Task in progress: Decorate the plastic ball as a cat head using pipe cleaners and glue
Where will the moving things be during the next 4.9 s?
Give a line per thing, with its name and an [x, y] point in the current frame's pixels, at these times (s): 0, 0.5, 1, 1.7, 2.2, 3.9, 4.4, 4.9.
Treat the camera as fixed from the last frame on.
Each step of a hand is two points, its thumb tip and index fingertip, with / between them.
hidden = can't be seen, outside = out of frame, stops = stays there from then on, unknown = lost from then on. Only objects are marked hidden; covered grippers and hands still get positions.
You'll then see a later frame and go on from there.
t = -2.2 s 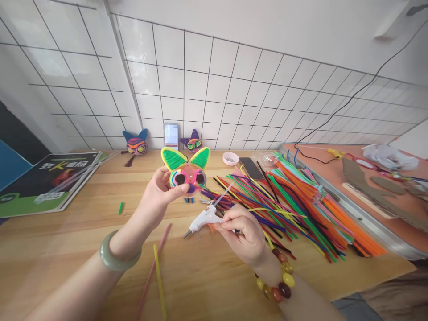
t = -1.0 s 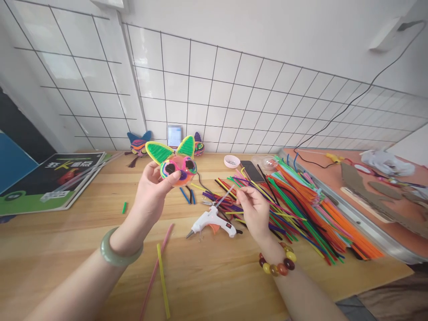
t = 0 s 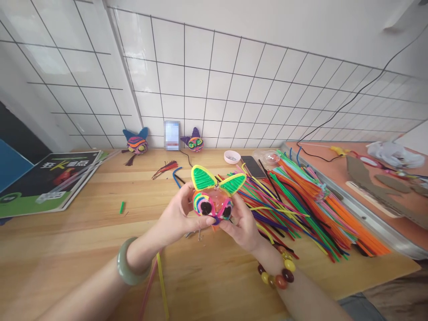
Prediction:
plastic ball cat head with green ears: [213, 202] [207, 195] [206, 197] [199, 189] [207, 197] [173, 168] [169, 169] [181, 177]
left hand: [215, 220]/[210, 187] [217, 213]/[203, 185] [210, 209]/[207, 186] [196, 189]/[196, 180] [217, 214]/[206, 189] [161, 163]/[171, 159] [160, 158]/[171, 160] [170, 166]/[185, 170]
right hand: [217, 221]/[219, 193] [226, 209]/[231, 189] [212, 212]/[213, 220] [280, 177]/[273, 184] [225, 207]/[219, 209] [179, 218]/[188, 216] [210, 188]/[207, 184] [191, 199]/[187, 204]

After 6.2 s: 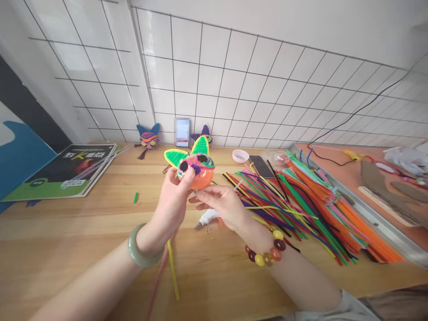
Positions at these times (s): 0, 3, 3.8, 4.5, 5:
right hand: [194, 194]/[191, 195] [231, 195]/[231, 185] [254, 175]/[256, 190] [251, 186]/[246, 199] [244, 168]/[242, 182]

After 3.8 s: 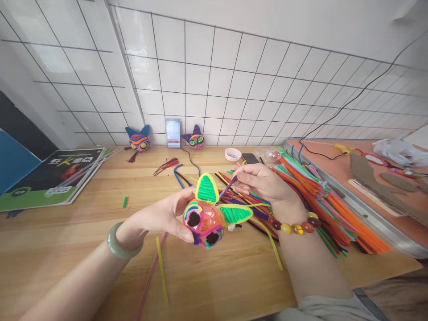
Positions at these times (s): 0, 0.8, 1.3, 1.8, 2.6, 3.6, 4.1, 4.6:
plastic ball cat head with green ears: [205, 221] [206, 215] [205, 213] [198, 189] [188, 176] [157, 157] [137, 149] [153, 155]
bent blue pipe cleaner: [177, 176] [177, 176] [177, 176] [177, 176] [177, 176] [177, 176] [177, 176] [184, 170]
left hand: [195, 245]/[217, 199] [202, 237]/[216, 197] [203, 235]/[216, 197] [197, 198]/[199, 175] [190, 182]/[186, 166] [145, 145]/[157, 144] [137, 147]/[135, 140] [168, 166]/[151, 143]
right hand: [238, 174]/[242, 189] [235, 186]/[231, 199] [230, 168]/[229, 181] [219, 178]/[216, 172] [224, 178]/[224, 180] [225, 171]/[235, 186] [190, 185]/[188, 181] unknown

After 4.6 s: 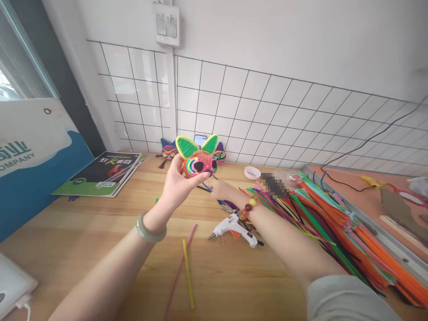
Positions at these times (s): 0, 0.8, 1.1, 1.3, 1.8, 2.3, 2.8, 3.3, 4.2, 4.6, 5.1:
plastic ball cat head with green ears: [198, 164] [216, 182] [219, 186] [221, 187] [223, 186] [223, 188] [226, 190] [228, 193] [228, 191] [228, 191] [233, 197]
bent blue pipe cleaner: [221, 180] [263, 165] [242, 173] [239, 174] [233, 173] [232, 174] [236, 173] [243, 174] [243, 172] [242, 172] [244, 183]
left hand: [211, 174]/[196, 154] [224, 195]/[214, 172] [228, 198]/[218, 176] [230, 200]/[221, 179] [234, 201]/[224, 177] [213, 177]/[218, 174] [213, 178]/[219, 173] [212, 182]/[217, 174] [213, 181]/[216, 172] [214, 180]/[220, 174] [215, 193]/[222, 180]

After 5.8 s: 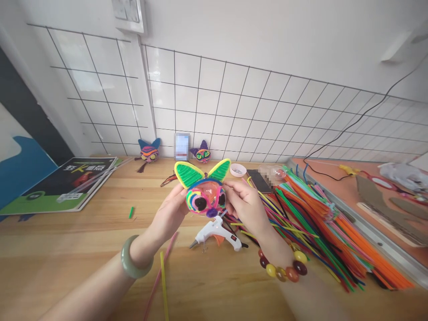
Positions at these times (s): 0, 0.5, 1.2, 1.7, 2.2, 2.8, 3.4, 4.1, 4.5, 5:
plastic ball cat head with green ears: [205, 196] [205, 196] [204, 195] [201, 197] [199, 198] [203, 195] [209, 194] [193, 195] [191, 195] [187, 197]
bent blue pipe cleaner: [205, 180] [204, 180] [204, 179] [202, 179] [201, 181] [203, 178] [207, 179] [200, 183] [197, 182] [194, 185]
left hand: [189, 187]/[199, 181] [189, 187]/[198, 181] [189, 187]/[197, 180] [186, 189]/[193, 184] [185, 191]/[194, 191] [186, 187]/[195, 181] [193, 189]/[200, 178] [184, 185]/[198, 184] [183, 187]/[198, 185] [180, 185]/[190, 187]
right hand: [223, 186]/[214, 187] [223, 186]/[214, 189] [222, 187]/[215, 192] [223, 190]/[218, 199] [227, 199]/[216, 191] [228, 196]/[213, 185] [227, 193]/[211, 185] [215, 207]/[204, 186] [214, 209]/[208, 187] [209, 211]/[202, 188]

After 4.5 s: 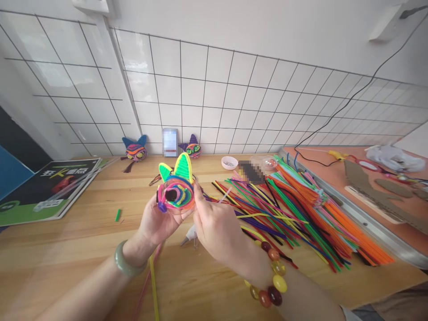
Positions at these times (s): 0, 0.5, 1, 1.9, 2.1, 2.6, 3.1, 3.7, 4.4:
plastic ball cat head with green ears: [176, 193] [170, 197] [162, 201] [169, 195] [177, 188] stops
bent blue pipe cleaner: [182, 179] [178, 183] [169, 195] [175, 182] [180, 175] stops
left hand: [168, 185]/[184, 183] [164, 183]/[175, 185] [158, 184]/[173, 176] [160, 185]/[171, 182] [167, 185]/[179, 180] stops
right hand: [200, 207]/[193, 183] [193, 210]/[187, 186] [182, 217]/[176, 192] [189, 203]/[183, 184] [195, 197]/[186, 187] [194, 195]/[191, 201] [195, 195]/[190, 200] [195, 195]/[189, 198] [198, 196]/[190, 181]

